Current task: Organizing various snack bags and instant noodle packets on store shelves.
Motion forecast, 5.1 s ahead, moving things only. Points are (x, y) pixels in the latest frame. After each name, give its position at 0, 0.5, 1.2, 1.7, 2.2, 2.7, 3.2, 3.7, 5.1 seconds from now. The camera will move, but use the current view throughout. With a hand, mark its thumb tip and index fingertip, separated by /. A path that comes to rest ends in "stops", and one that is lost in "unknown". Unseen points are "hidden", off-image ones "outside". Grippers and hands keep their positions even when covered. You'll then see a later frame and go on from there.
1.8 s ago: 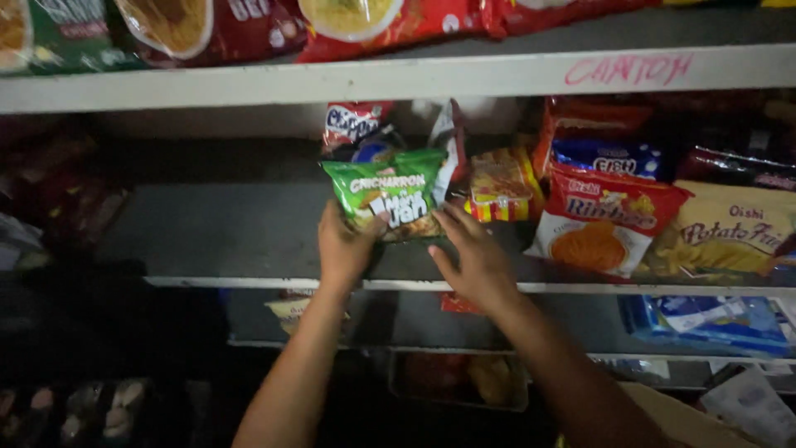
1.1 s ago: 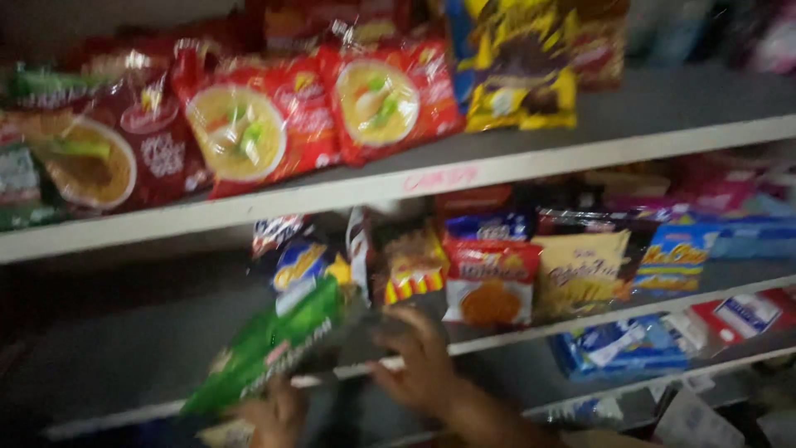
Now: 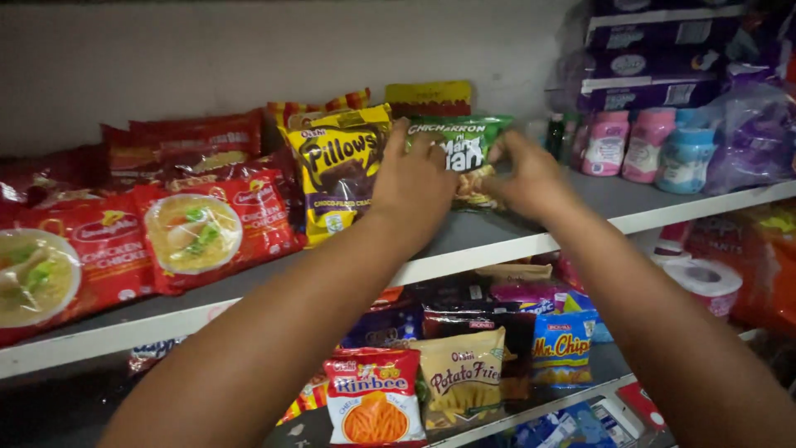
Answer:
green Mang Juan chicharron bag: (460, 159) (451, 146) (481, 148) (481, 148) (481, 148) (481, 148) (481, 148) (481, 148) hidden
blue and yellow Piattos bag: (161, 380) (161, 380) (161, 380) (161, 380) (142, 402) (129, 420) (130, 435) outside (479, 154)
left hand: (441, 186)/(442, 177) (437, 189)/(433, 180) (432, 239)/(432, 219) (156, 419)/(148, 406) (145, 425)/(74, 412) outside/(16, 423) outside/(47, 433) outside (463, 181)/(458, 159)
right hand: (486, 182)/(501, 156) (470, 200)/(459, 167) (473, 220)/(460, 214) outside/(172, 428) outside/(164, 435) outside/(165, 425) outside/(166, 415) outside/(211, 441) (510, 195)/(507, 158)

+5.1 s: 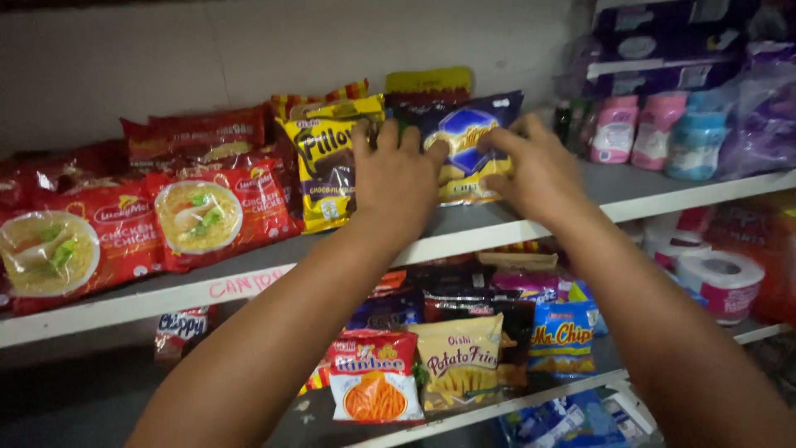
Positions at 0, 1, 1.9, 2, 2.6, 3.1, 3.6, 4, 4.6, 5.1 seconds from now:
blue and yellow Piattos bag: (466, 147) (450, 170) stops
black and maroon Piattos bag: (222, 344) (222, 344) (202, 371) (197, 372) (163, 444) (309, 328) (489, 151) (468, 154) (485, 149) (475, 157)
left hand: (437, 173)/(434, 151) (126, 387)/(118, 380) (187, 379)/(160, 371) (173, 384)/(149, 372) outside/(56, 420) (211, 401)/(144, 352) (441, 182)/(429, 90) (453, 184)/(429, 109) (455, 180)/(436, 107) (305, 328)/(315, 304)
right hand: (487, 187)/(484, 150) (201, 388)/(193, 376) (191, 438)/(194, 424) (193, 419)/(199, 398) (199, 423)/(220, 369) (357, 309)/(411, 267) (536, 126)/(570, 95) (470, 195)/(520, 82) (477, 182)/(551, 89) (410, 247)/(428, 208)

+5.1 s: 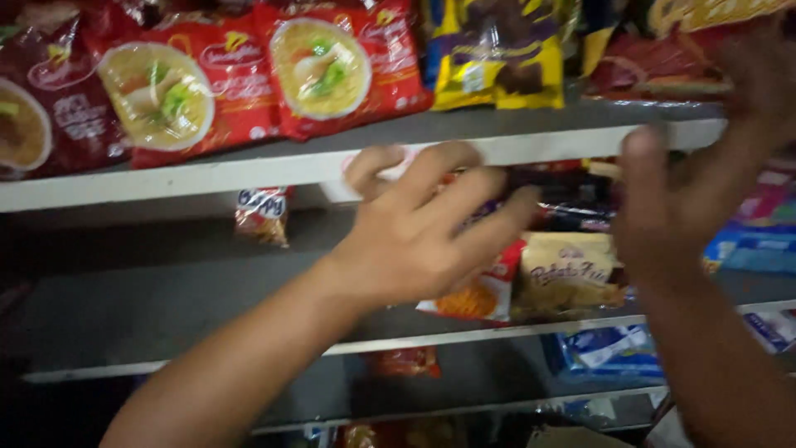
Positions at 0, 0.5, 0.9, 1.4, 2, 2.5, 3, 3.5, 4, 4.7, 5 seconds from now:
red and yellow striped Oishi prawn crackers bag: (384, 251) (384, 251) (365, 247) (310, 279) (314, 250) outside (533, 33) (552, 25) (551, 59) stops
red Chippy corn chips bag: (262, 214) (262, 214) (262, 214) (262, 214) (262, 214) (262, 214) (262, 214) (262, 214) (262, 214) (262, 214) (244, 209)
left hand: (490, 223)/(525, 195) (294, 294)/(292, 280) (287, 290)/(282, 274) (274, 289)/(247, 252) (209, 308)/(158, 295) (525, 64)/outside (550, 104)/outside (558, 85)/outside (368, 287)/(370, 271) (267, 273)/(257, 239) (261, 259)/(245, 252)
right hand: (629, 140)/(720, 80) (313, 283)/(302, 254) (325, 283)/(320, 272) (285, 334)/(277, 331) (309, 306)/(378, 249) (617, 39)/outside (587, 70)/outside (596, 66)/outside (399, 244)/(390, 224) (263, 319)/(267, 285) (259, 316)/(268, 290)

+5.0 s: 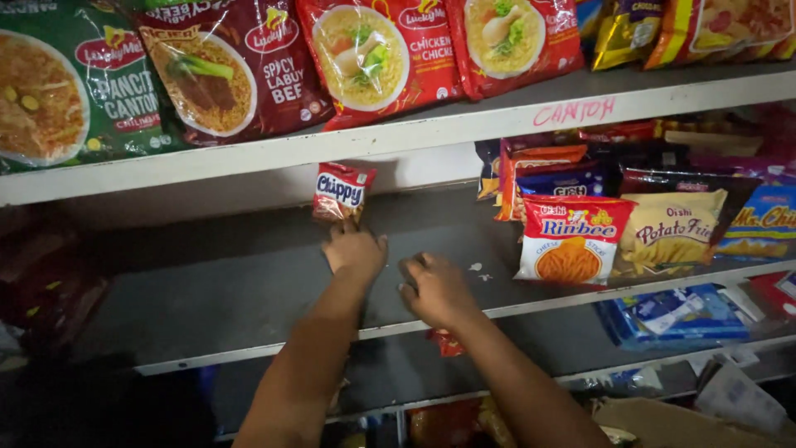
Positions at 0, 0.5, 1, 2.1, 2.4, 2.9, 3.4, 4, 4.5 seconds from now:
red Chippy corn chips bag: (342, 194) (402, 251) (422, 265) (666, 2) (668, 3) (673, 3) (660, 22) stops
left hand: (384, 238)/(361, 233) (423, 296)/(418, 294) (419, 278)/(385, 222) (747, 2)/outside (742, 3)/outside outside (624, 202)/(646, 171) (574, 138)/(602, 92) outside
right hand: (403, 289)/(406, 265) (423, 255)/(436, 223) (450, 272)/(441, 232) (755, 18)/outside outside outside outside (771, 39)/outside (411, 7)/outside

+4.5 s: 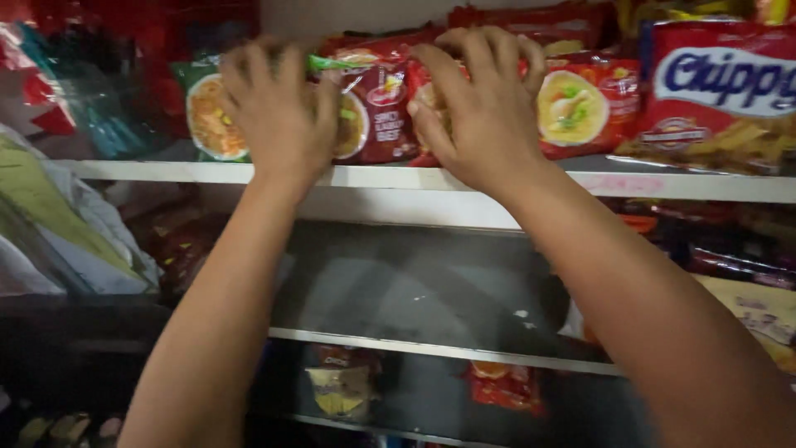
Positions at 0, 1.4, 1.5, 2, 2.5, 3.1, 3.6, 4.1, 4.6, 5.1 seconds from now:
maroon spicy labuyo beef noodle packet: (354, 112) (394, 277) (406, 288) (441, 296) (443, 297) (435, 289) (427, 299) stops
green and red chicken noodle packets: (342, 62) (342, 62) (342, 62) (342, 62) (342, 62) (342, 62) (342, 62) (342, 62) (381, 92) (344, 108)
left hand: (330, 82)/(298, 50) (363, 282)/(339, 272) (372, 276)/(357, 255) (413, 289)/(403, 268) (400, 286)/(402, 281) (422, 297)/(429, 283) (374, 244)/(372, 230) (364, 105)/(350, 40) (353, 101)/(345, 42) (319, 113)/(313, 115)
right hand: (421, 106)/(423, 58) (415, 277)/(421, 265) (429, 282)/(431, 273) (465, 290)/(481, 270) (475, 288)/(485, 277) (448, 294)/(447, 286) (392, 242)/(387, 223) (388, 128)/(384, 72) (400, 127)/(415, 75) (357, 143)/(379, 74)

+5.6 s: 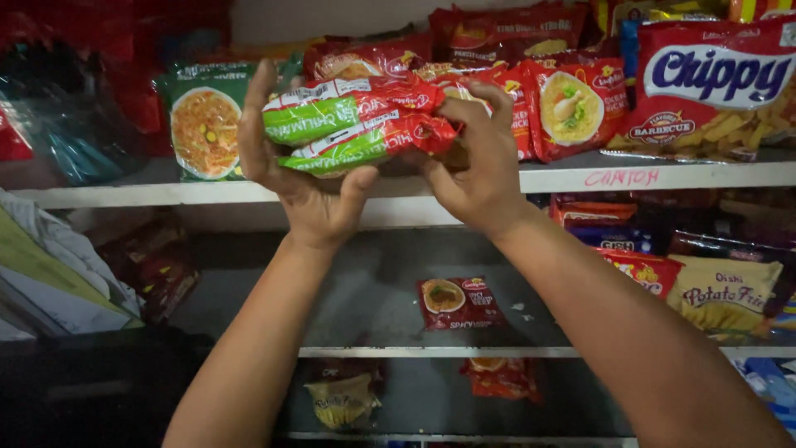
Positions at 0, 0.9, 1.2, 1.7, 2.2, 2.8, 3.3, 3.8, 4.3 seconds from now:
maroon spicy labuyo beef noodle packet: (459, 302) hidden hidden hidden hidden (465, 293) (452, 287) (468, 248) (476, 237)
green and red chicken noodle packets: (358, 122) (479, 293) (483, 294) (478, 289) (477, 295) (482, 266) (467, 255) (469, 222) (475, 214)
left hand: (372, 174)/(246, 118) (462, 289)/(427, 251) (441, 278)/(411, 261) (467, 279)/(453, 269) (458, 290)/(451, 276) (446, 289)/(443, 276) (444, 296)/(417, 259) (464, 265)/(439, 239) (474, 249)/(440, 224)
right hand: (425, 157)/(436, 111) (495, 299)/(509, 280) (505, 290)/(514, 276) (503, 281)/(506, 273) (507, 286)/(512, 275) (512, 277)/(511, 272) (473, 298)/(493, 264) (486, 256)/(507, 222) (496, 243)/(516, 215)

